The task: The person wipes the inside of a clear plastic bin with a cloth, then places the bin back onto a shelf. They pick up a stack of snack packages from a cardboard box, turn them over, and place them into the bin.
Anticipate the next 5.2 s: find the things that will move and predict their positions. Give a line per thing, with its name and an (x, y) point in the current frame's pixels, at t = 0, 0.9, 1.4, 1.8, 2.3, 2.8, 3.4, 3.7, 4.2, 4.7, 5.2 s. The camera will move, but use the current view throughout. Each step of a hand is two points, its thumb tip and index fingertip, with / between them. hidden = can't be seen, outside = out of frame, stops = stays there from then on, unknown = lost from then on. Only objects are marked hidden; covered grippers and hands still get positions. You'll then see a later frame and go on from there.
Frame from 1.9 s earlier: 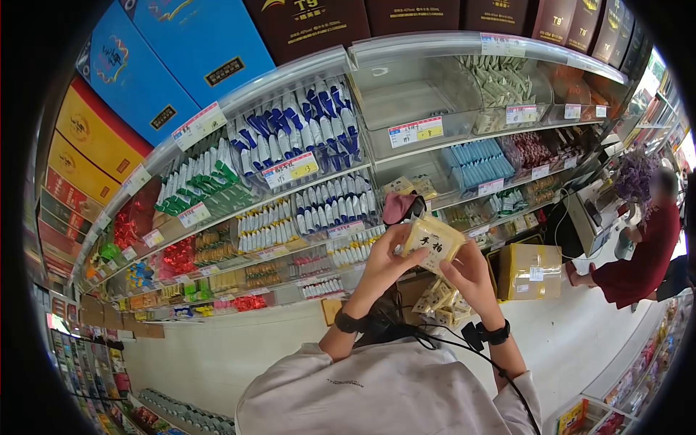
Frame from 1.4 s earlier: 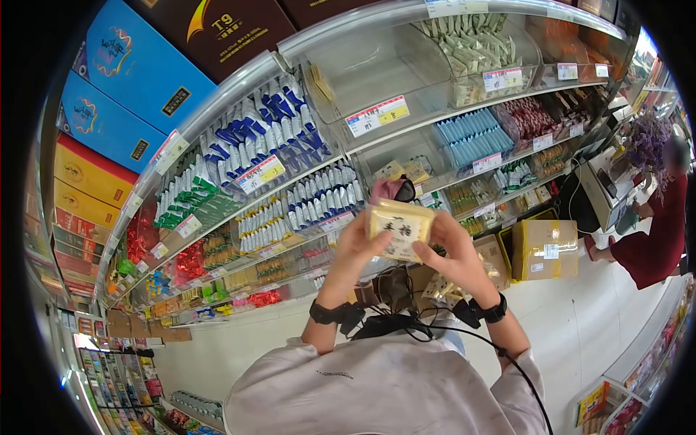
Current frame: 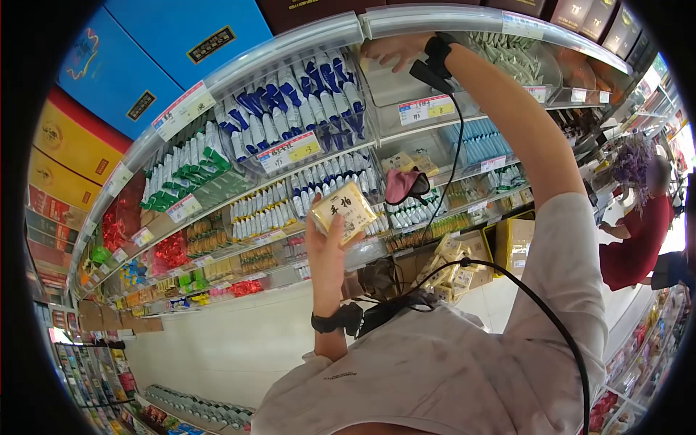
stack of yellow snack packages: (344, 212) (352, 209) (417, 222) (431, 220) (437, 236) (435, 194) (406, 204) (450, 109) (432, 69) (398, 56) (377, 66)
yellow snack package: (364, 57) (423, 49) (419, 222) (431, 226) (439, 243) hidden hidden hidden hidden hidden hidden
left hand: (337, 217)/(321, 197) (340, 213)/(332, 191) (389, 219)/(393, 195) (422, 220)/(413, 191) (428, 233)/(426, 211) (416, 212)/(418, 191) (412, 204)/(390, 178) (441, 197)/(417, 154) (442, 141)/(439, 105) (437, 139)/(438, 101) (435, 138)/(441, 99)
right hand: (368, 60)/(364, 57) (444, 33)/(435, 29) (439, 205)/(435, 181) (453, 206)/(457, 188) (463, 255)/(452, 223) (444, 228)/(459, 191) (419, 237)/(427, 187) (456, 147)/(478, 100) (435, 86)/(452, 57) (396, 54)/(408, 45) (361, 59)/(365, 51)

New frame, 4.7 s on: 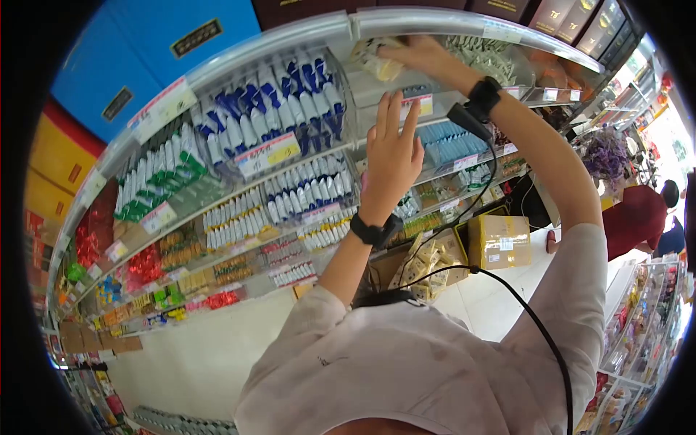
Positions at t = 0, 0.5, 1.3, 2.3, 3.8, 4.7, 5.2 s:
stack of yellow snack packages: (377, 58) (353, 68) (347, 67) (345, 71) (439, 98) hidden hidden
left hand: (416, 140)/(419, 102) (415, 138)/(423, 100) (413, 138)/(421, 99) (413, 138)/(423, 100) (452, 158)/(449, 131) (405, 268)/(403, 271) (423, 276)/(429, 261)
right hand: (377, 56)/(387, 47) (340, 60)/(342, 53) (347, 61)/(345, 49) (341, 71)/(345, 55) (510, 243)/(505, 237) (419, 273)/(427, 273) (427, 281)/(430, 277)

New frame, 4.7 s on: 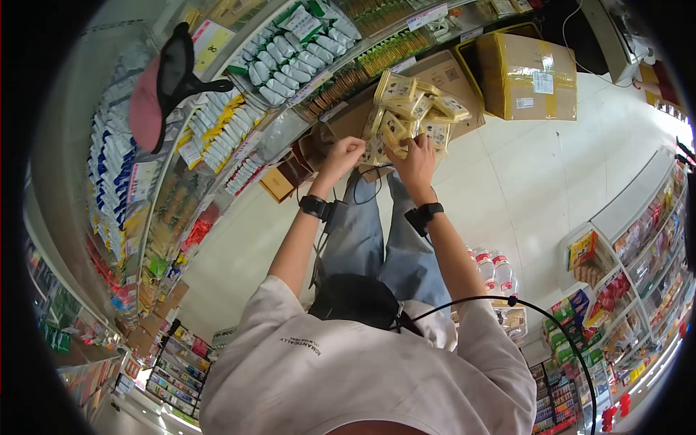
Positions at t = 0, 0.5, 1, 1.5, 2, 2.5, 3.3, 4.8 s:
stack of yellow snack packages: (393, 130) (389, 128) (382, 171) (375, 157) (382, 156) (380, 151) (360, 142) (124, 335)
left hand: (364, 144)/(364, 145) (391, 165)/(396, 137) (383, 173)/(379, 157) (379, 153)/(378, 142) (367, 136)/(380, 139) (382, 151)/(376, 135) (357, 145)/(352, 114) (135, 411)/(69, 328)
right hand: (390, 149)/(405, 145) (403, 167)/(410, 157) (440, 138)/(448, 137) (440, 139)/(450, 146) (436, 157)/(444, 152) (430, 144)/(434, 144) (481, 130)/(477, 132) outside/(103, 379)

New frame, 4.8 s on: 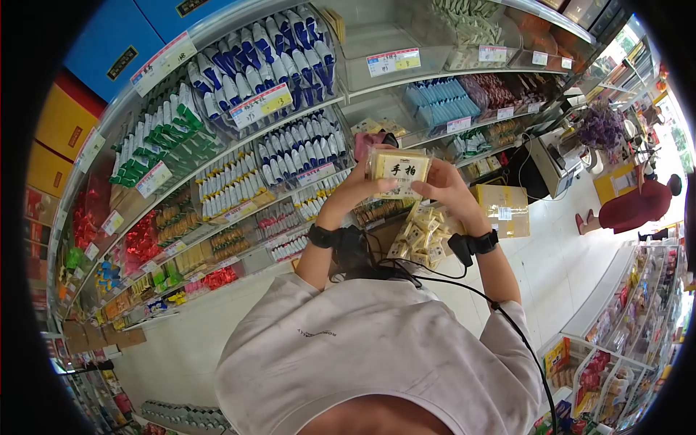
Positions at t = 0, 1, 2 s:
stack of yellow snack packages: (399, 173) (390, 143) (409, 48)
left hand: (395, 182)/(394, 150) (390, 175)/(380, 107) (369, 103)/(352, 72)
right hand: (416, 185)/(408, 163) (404, 172)/(409, 126) (418, 67)/(427, 43)

